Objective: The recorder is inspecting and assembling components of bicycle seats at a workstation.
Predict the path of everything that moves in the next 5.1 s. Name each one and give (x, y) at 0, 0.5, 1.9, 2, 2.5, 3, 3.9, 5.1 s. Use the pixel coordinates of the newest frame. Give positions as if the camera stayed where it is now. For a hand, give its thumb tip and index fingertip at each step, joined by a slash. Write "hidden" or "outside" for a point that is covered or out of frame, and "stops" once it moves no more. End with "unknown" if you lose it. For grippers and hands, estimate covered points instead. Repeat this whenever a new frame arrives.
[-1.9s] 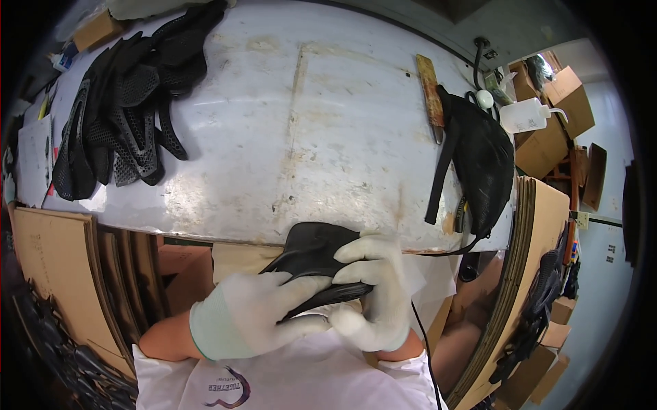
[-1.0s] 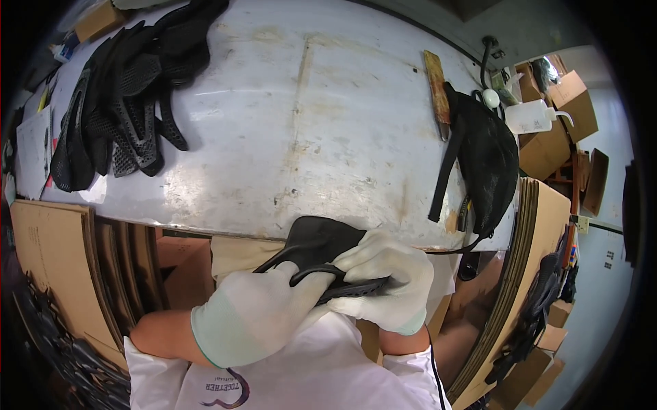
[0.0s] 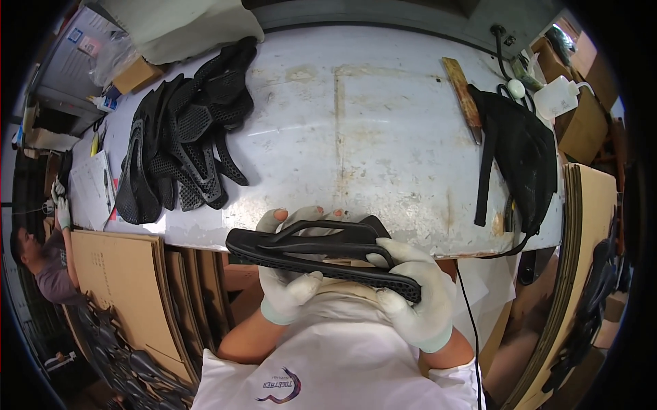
black bicycle saddle with lattice padding: (324, 252) (327, 259) (385, 248) (392, 251) (376, 214) (347, 232) (362, 311) (371, 310)
left hand: (324, 280)/(281, 204) (325, 300)/(287, 226) (374, 281)/(351, 232) (378, 279)/(358, 229) (364, 230)/(346, 209) (305, 275)/(311, 250) (354, 296)/(346, 283) (369, 313)/(370, 278)
right hand: (370, 293)/(393, 272) (372, 298)/(394, 272) (379, 272)/(382, 224) (370, 274)/(380, 231) (370, 253)/(379, 193) (422, 221)/(390, 197) (372, 284)/(377, 285) (386, 306)/(394, 277)

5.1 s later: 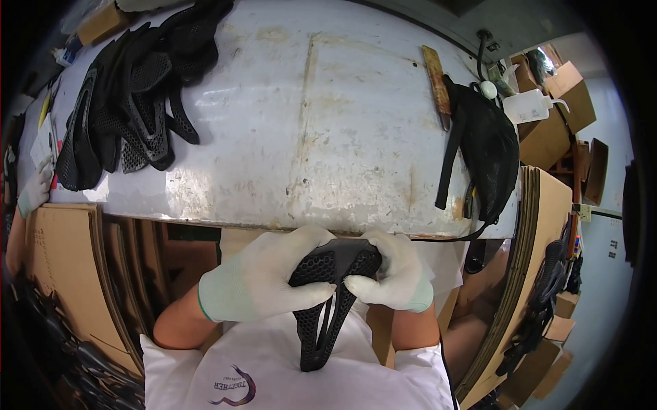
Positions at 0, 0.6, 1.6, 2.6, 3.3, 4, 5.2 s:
black bicycle saddle with lattice padding: (331, 289) (327, 291) (333, 298) (434, 207) (332, 179) (534, 193) hidden
left hand: (332, 292)/(330, 253) (328, 296)/(324, 254) (347, 276)/(333, 258) (399, 294)/(397, 260) (280, 214)/(278, 183) (219, 168)/(224, 156) (159, 131)/(138, 113)
right hand: (346, 285)/(353, 255) (344, 282)/(354, 261) (363, 259)/(360, 263) (407, 196)/(365, 174) (374, 218)/(368, 187) (509, 249)/(480, 247) (412, 215)/(414, 209)

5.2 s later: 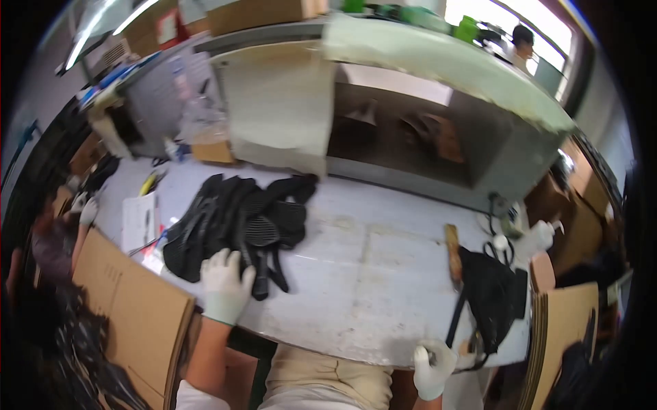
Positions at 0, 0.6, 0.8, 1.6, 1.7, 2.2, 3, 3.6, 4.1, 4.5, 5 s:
black lattice saddle pad: (192, 241) (175, 225) (246, 253) (384, 313) (386, 312) (431, 270) (409, 125) stops
black lattice saddle pad: (421, 130) (421, 130) (421, 130) (403, 122) (411, 127) (344, 247) (331, 280) stops
black saddle base shell with rails: (362, 115) (362, 115) (362, 115) (362, 115) (362, 115) (362, 115) (345, 110) (390, 217) (361, 248) (405, 261) (461, 294)
black saddle base shell with rails: (89, 332) (89, 332) (89, 332) (89, 332) (89, 332) (89, 332) (89, 332) (89, 332) (93, 329) (167, 294) (360, 151)
left hand: (245, 272)/(231, 254) (186, 244)/(181, 238) (264, 286)/(267, 273) (421, 148)/(406, 134) (422, 153)/(407, 139) (337, 301)/(325, 263) (307, 329)/(295, 310) (294, 323)/(284, 308) (96, 343)/(106, 337) (172, 317)/(177, 303) (343, 152)/(353, 159)
right hand: (417, 349)/(419, 345) (382, 339)/(384, 332) (379, 332)/(376, 322) (412, 346)/(415, 336) (415, 345)/(415, 335) (487, 299)/(464, 301) (349, 123)/(350, 119) (419, 234)/(415, 227) (402, 271)/(404, 259) (445, 289)/(434, 274) (475, 333)/(465, 319)

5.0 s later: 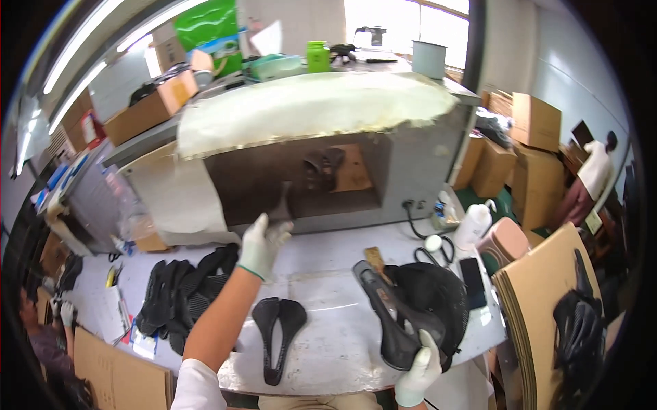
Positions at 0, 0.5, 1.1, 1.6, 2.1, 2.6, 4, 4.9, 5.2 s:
black lattice saddle pad: (277, 330) (279, 330) (283, 328) (321, 355) (313, 368) (314, 375) (318, 393) stops
black saddle base shell with rails: (399, 318) (345, 363) (306, 383) (290, 354) (307, 383) (304, 383) (305, 396) stops
black saddle base shell with rails: (280, 208) (274, 177) (274, 177) (274, 177) hidden hidden hidden hidden hidden
left hand: (262, 216)/(275, 218) (261, 326)/(273, 320) (261, 342)/(276, 335) (295, 387)/(291, 363) (297, 377)/(297, 348) (298, 385)/(298, 357) (309, 365)/(314, 339) stops
right hand: (426, 349)/(421, 335) (359, 408)/(352, 391) outside (307, 384)/(331, 346) (325, 375)/(324, 351) (326, 389)/(325, 363) outside outside outside

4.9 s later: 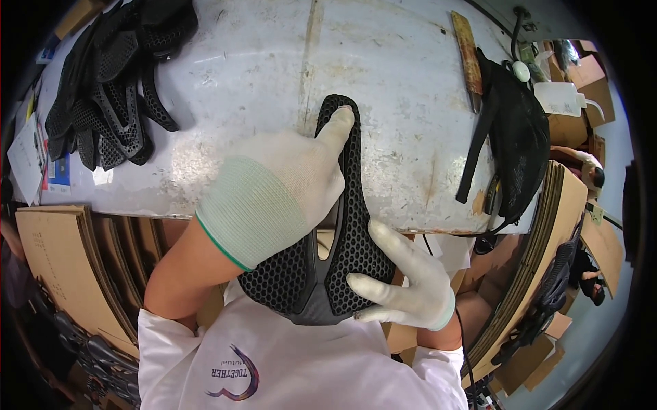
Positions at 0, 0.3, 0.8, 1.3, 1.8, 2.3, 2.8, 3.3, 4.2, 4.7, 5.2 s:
black lattice saddle pad: (331, 231) (335, 229) (338, 230) (327, 224) (318, 225) (325, 224) (316, 222) (315, 220) (314, 221) (300, 258) (287, 271)
black saddle base shell with rails: (323, 251) (326, 251) (323, 252) (329, 234) (328, 236) (329, 234) (321, 231) (316, 229) (317, 233) (305, 270) (290, 284)
left hand: (324, 164)/(339, 115) (325, 163)/(337, 118) (326, 170)/(338, 121) (293, 296)/(310, 215) (258, 316)/(278, 246) (287, 319)/(293, 262) (275, 327)/(289, 269) (272, 297)/(284, 275) (316, 165)/(302, 129) (284, 226)/(293, 184) (283, 273)/(272, 200)
right hand: (358, 320)/(350, 276) (346, 333)/(344, 279) (350, 295)/(342, 274) (359, 286)/(350, 266) (357, 282)/(348, 267) (358, 282)/(348, 266) (354, 281)/(343, 266) (354, 288)/(340, 271) (350, 279)/(339, 269) (345, 313)/(329, 304) (340, 331)/(322, 325)

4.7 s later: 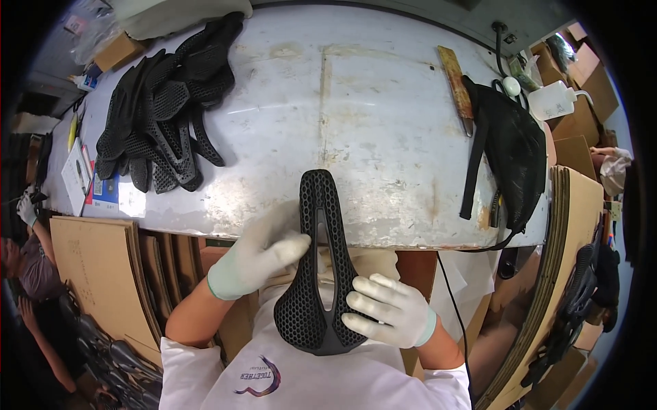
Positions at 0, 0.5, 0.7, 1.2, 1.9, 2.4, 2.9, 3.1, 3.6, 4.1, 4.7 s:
black lattice saddle pad: (321, 270) (310, 280) (315, 289) (338, 312) (326, 295) (335, 339) (320, 341) (309, 343) (301, 344) (280, 314) (276, 308)
black saddle base shell with rails: (324, 277) (312, 287) (318, 296) (340, 318) (336, 295) (325, 309) (309, 301) (305, 301) (303, 299) (291, 296) (291, 295)
left hand: (307, 238)/(316, 210) (306, 279)/(299, 223) (309, 293)/(304, 233) (331, 318)/(340, 247) (323, 311)/(331, 282) (320, 340)/(332, 315) (316, 339)/(321, 309) (313, 340)/(321, 314) (308, 332)/(310, 308) (317, 324)/(326, 298) (310, 313)/(331, 299)
right hand: (363, 324)/(347, 313) (357, 338)/(340, 330) (360, 354)/(347, 336) (354, 278)/(336, 269) (330, 321)/(333, 259) (313, 356)/(354, 326) (311, 356)/(343, 329) (307, 363)/(338, 337) (296, 369)/(330, 331) (315, 348)/(343, 325) (320, 349)/(343, 322)

